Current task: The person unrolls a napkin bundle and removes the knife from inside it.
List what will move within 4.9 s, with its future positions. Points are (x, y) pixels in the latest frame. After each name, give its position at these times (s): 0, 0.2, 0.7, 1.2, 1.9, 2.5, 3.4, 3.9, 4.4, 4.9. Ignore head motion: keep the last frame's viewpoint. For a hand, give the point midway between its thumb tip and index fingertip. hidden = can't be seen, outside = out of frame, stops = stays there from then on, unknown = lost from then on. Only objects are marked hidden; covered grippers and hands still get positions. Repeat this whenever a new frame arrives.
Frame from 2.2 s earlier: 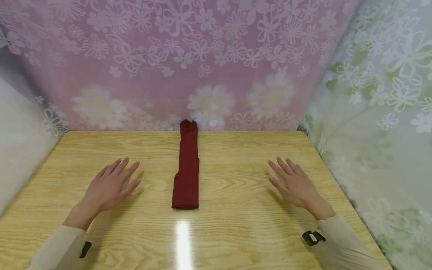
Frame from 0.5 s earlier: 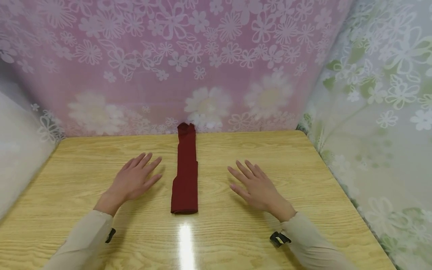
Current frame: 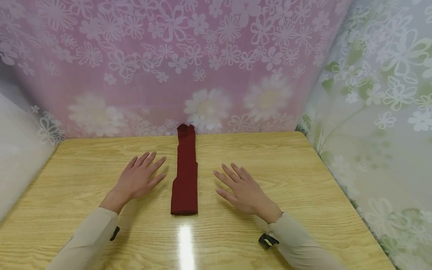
right hand: (221, 182) (216, 182) (207, 184) (200, 185) (195, 188) unknown

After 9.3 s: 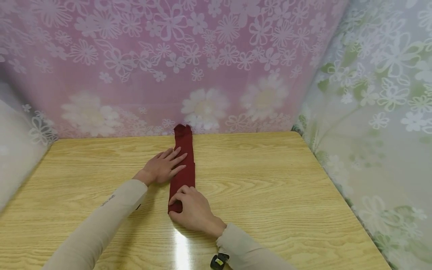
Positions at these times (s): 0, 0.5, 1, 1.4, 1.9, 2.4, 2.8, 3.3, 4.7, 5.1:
right hand: (176, 208) (176, 208) (176, 208) (176, 206) (179, 202) (181, 196) (184, 194) (193, 190) (219, 178) (226, 180)

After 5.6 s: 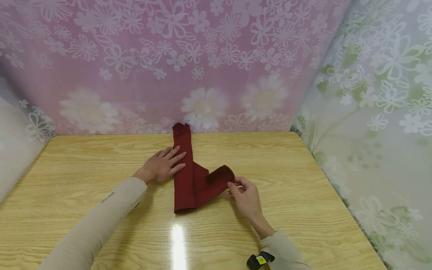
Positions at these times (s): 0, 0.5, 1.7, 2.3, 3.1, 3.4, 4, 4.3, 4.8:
right hand: (232, 182) (233, 180) (243, 182) (245, 189) (249, 190) (249, 189) (241, 185) (238, 188) (238, 192)

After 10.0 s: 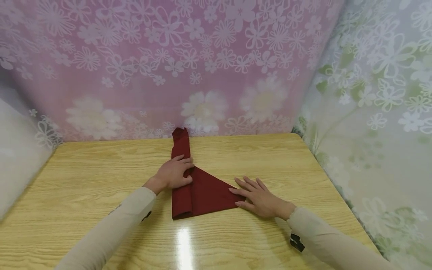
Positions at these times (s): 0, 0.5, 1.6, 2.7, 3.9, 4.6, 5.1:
dark red cloth napkin: (193, 185) (191, 185) (185, 184) (184, 184) (185, 183) (181, 184) (180, 185)
left hand: (198, 171) (193, 170) (177, 171) (181, 168) (183, 174) (176, 174) (173, 176)

